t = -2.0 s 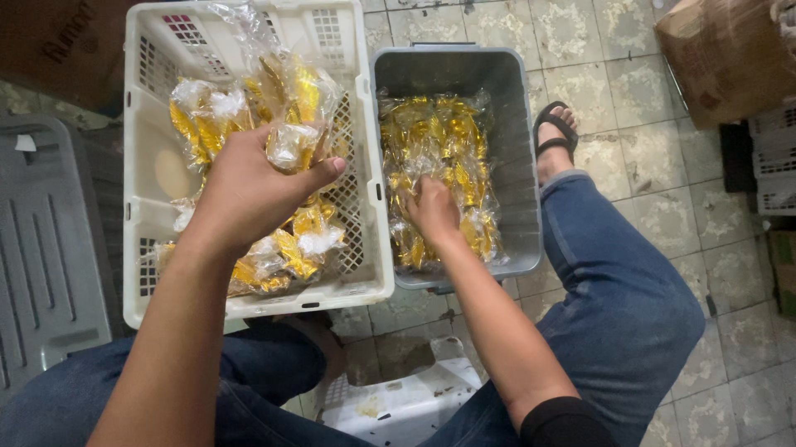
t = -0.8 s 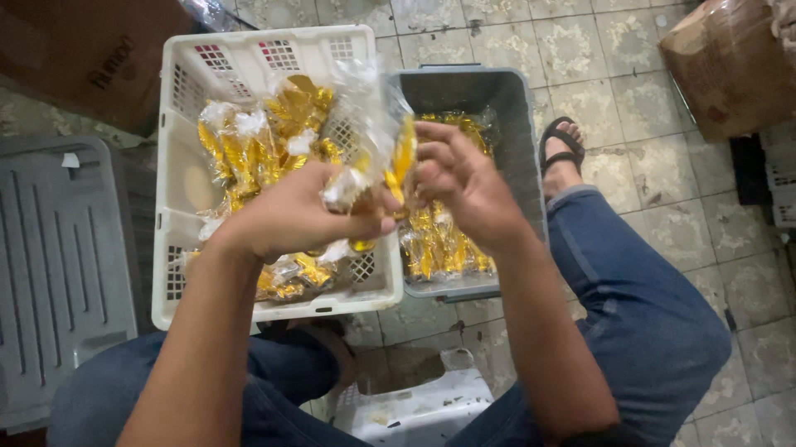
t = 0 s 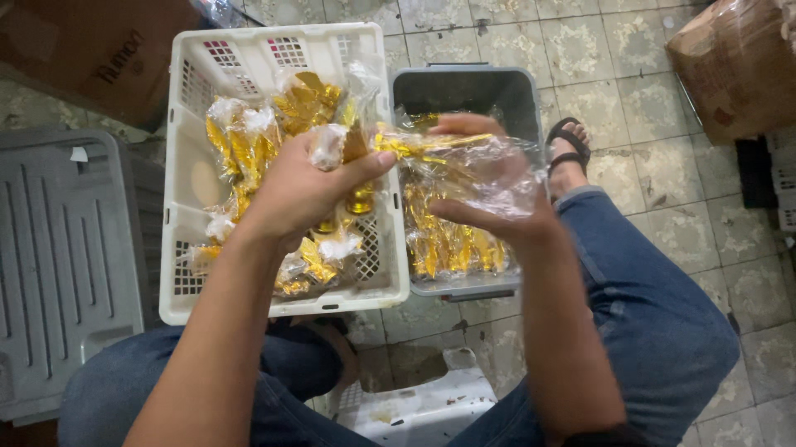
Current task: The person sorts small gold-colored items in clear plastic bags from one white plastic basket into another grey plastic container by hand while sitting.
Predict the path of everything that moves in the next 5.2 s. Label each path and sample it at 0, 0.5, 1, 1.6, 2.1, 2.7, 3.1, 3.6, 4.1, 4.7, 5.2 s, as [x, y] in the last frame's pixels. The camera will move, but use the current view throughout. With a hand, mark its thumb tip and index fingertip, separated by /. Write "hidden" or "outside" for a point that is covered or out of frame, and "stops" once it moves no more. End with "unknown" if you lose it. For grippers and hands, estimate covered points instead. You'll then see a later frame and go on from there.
bunch of bagged gold ornaments: [342, 155] [360, 151] [349, 136] [341, 136] [342, 135] [352, 149] [338, 140] hidden hidden hidden hidden
bagged gold winged ornament: [442, 155] [413, 151] [464, 124] [453, 199] [447, 201] stops
bagged gold winged ornament: hidden hidden hidden hidden hidden [387, 161] [399, 154] [496, 153] [481, 193] [471, 197] [467, 201]
bagged gold winged ornament: hidden hidden hidden hidden hidden hidden hidden [346, 172] [317, 196] [310, 199] [358, 175]
left hand: [394, 158]/[378, 160] [412, 169]/[351, 130] [398, 155]/[373, 168] [386, 143]/[373, 137] [389, 143]/[370, 146] [411, 157]/[388, 163] [382, 159]/[375, 157] [358, 196]/[335, 184] [329, 227]/[314, 222] [340, 239]/[325, 235] [374, 187]/[362, 201]
right hand: [423, 216]/[441, 127] [424, 170]/[430, 162] [471, 147]/[481, 134] [443, 201]/[450, 195] [438, 212]/[442, 198] [409, 189]/[400, 141] [409, 187]/[409, 137] [507, 172]/[509, 169] [471, 202]/[472, 203] [467, 204]/[465, 204] [464, 159]/[467, 147]

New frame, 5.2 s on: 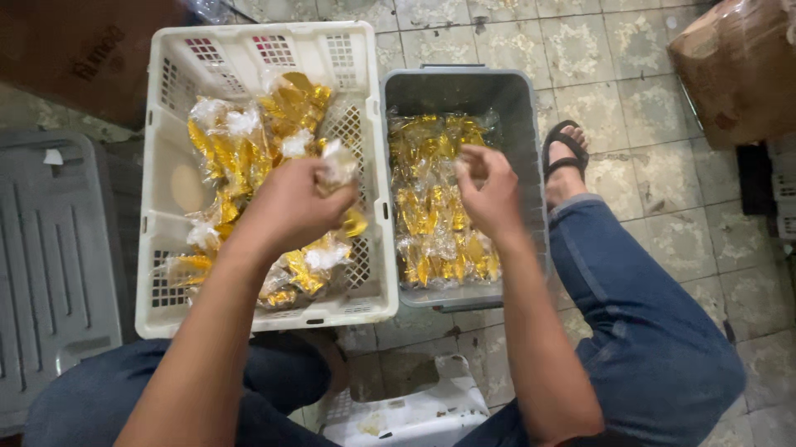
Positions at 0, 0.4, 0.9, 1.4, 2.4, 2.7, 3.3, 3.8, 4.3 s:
bagged gold winged ornament: [341, 186] [394, 178] [455, 170] [496, 188] [480, 198] stops
bunch of bagged gold ornaments: hidden hidden hidden hidden hidden hidden hidden [313, 161] [301, 149]
left hand: [359, 198]/[346, 212] [407, 166]/[386, 171] [450, 201]/[436, 183] [383, 256]/[383, 215] [356, 253]/[351, 209] [349, 252]/[341, 213] [319, 239]/[316, 228] [345, 169]/[321, 154] [304, 146]/[296, 149]
right hand: [456, 165]/[460, 152] [411, 238]/[409, 180] [502, 178]/[482, 159] [492, 189]/[503, 170] [467, 208]/[474, 194] [467, 209]/[476, 193] [419, 304]/[407, 279] [444, 311]/[433, 276] [461, 297]/[449, 259]

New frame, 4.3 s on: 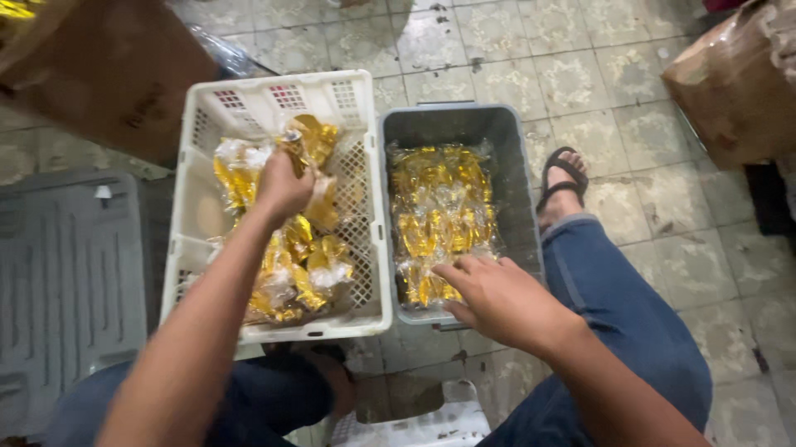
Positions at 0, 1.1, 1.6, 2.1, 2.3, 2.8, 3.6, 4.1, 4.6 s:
bunch of bagged gold ornaments: [311, 180] [320, 263] [335, 266] [329, 272] [327, 277] [326, 276] [257, 275] [250, 236] [265, 243]
bagged gold winged ornament: hidden hidden [372, 291] [371, 289] [378, 292] [398, 294] [462, 284] [389, 249] [371, 246]
left hand: [313, 177]/[306, 180] [344, 316]/[314, 224] [299, 306]/[336, 230] [332, 288]/[342, 249] [336, 279]/[339, 263] [336, 282]/[339, 265] [245, 261]/[255, 259] [252, 224]/[253, 222] [291, 248]/[274, 245]
right hand: [449, 308]/[439, 274] [325, 270]/[338, 225] [360, 273]/[354, 239] [343, 273]/[340, 264] [351, 276]/[351, 276] [367, 274]/[371, 285] [426, 266]/[438, 282] [378, 218]/[380, 220] [373, 214]/[376, 221]

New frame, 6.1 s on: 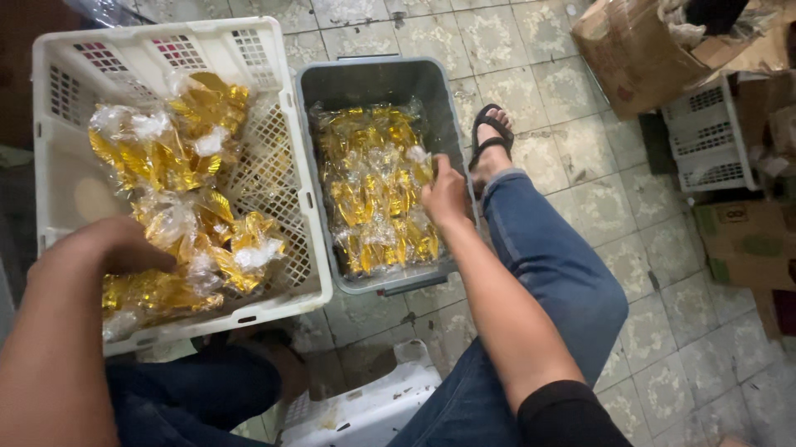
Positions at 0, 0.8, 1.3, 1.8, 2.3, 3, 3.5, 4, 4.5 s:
bunch of bagged gold ornaments: [168, 236] [175, 233] [225, 189] [214, 159] [243, 180] [244, 185] [246, 183] [247, 184] [251, 190]
bagged gold winged ornament: hidden hidden hidden [350, 114] [378, 142] [356, 166] [402, 130] [382, 136] [366, 135]
left hand: [177, 267]/[142, 253] [172, 264]/[135, 253] [243, 221]/[245, 208] [254, 197]/[229, 183] [280, 195]/[259, 189] [275, 201]/[255, 197] [281, 199]/[257, 195] [281, 199]/[257, 200] [286, 203]/[256, 200]
right hand: [431, 184]/[433, 162] [421, 196]/[429, 181] [312, 172]/[299, 154] [364, 139]/[374, 130] [394, 143]/[392, 134] [363, 156]/[364, 142] [408, 119]/[403, 120] [382, 144]/[371, 120] [361, 166]/[378, 142]

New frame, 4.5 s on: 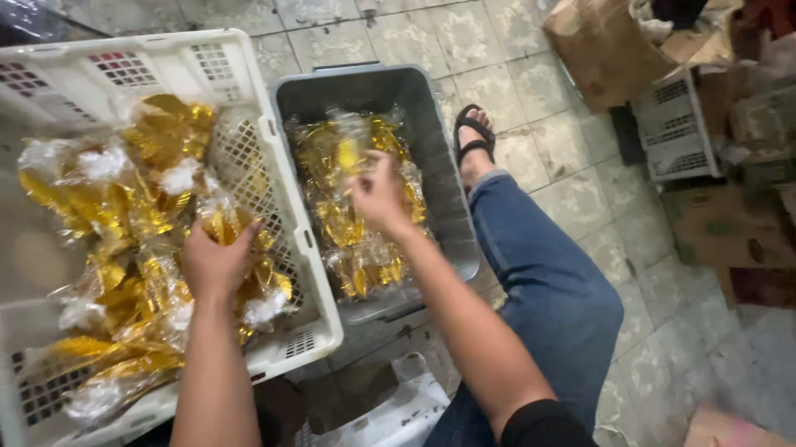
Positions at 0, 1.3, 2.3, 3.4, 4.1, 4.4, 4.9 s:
bunch of bagged gold ornaments: [225, 220] [215, 215] [185, 222] [194, 233] [195, 229] [194, 229] [195, 211]
bagged gold winged ornament: [350, 151] [317, 170] [309, 161] stops
bagged gold winged ornament: hidden hidden hidden [204, 206] [337, 154] [340, 152] [336, 157]
left hand: [266, 232]/[232, 230] [255, 220]/[232, 218] [165, 206]/[190, 197] [168, 207]/[191, 195] [194, 201]/[195, 211] [187, 206]/[191, 212] [187, 196]/[199, 184]
right hand: [346, 184]/[361, 156] [309, 186]/[325, 184] [229, 240]/[229, 210] [223, 224]/[213, 211] [324, 170]/[329, 155] [322, 181]/[329, 160] [324, 189]/[334, 171]

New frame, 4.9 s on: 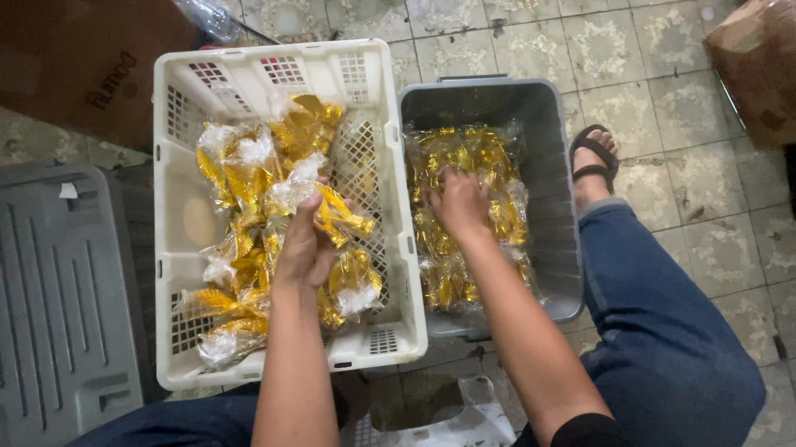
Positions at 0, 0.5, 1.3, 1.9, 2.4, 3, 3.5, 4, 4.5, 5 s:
bagged gold winged ornament: hidden hidden [378, 150] [466, 157] [474, 166] hidden hidden [474, 170] stops
bagged gold winged ornament: hidden hidden [306, 206] [353, 200] [353, 200] [345, 205] [377, 145] [508, 136] [483, 152] [491, 155]
left hand: [318, 189]/[326, 178] [298, 204]/[328, 189] [344, 187]/[338, 195] [450, 270]/[409, 209] unknown
right hand: [431, 196]/[443, 181] [347, 237]/[333, 193] [380, 190]/[383, 156] [453, 176]/[468, 171] [460, 167]/[473, 168] [363, 240]/[344, 226] [371, 144]/[380, 133] [514, 139]/[510, 127] [488, 163]/[483, 163] [470, 189]/[476, 162]

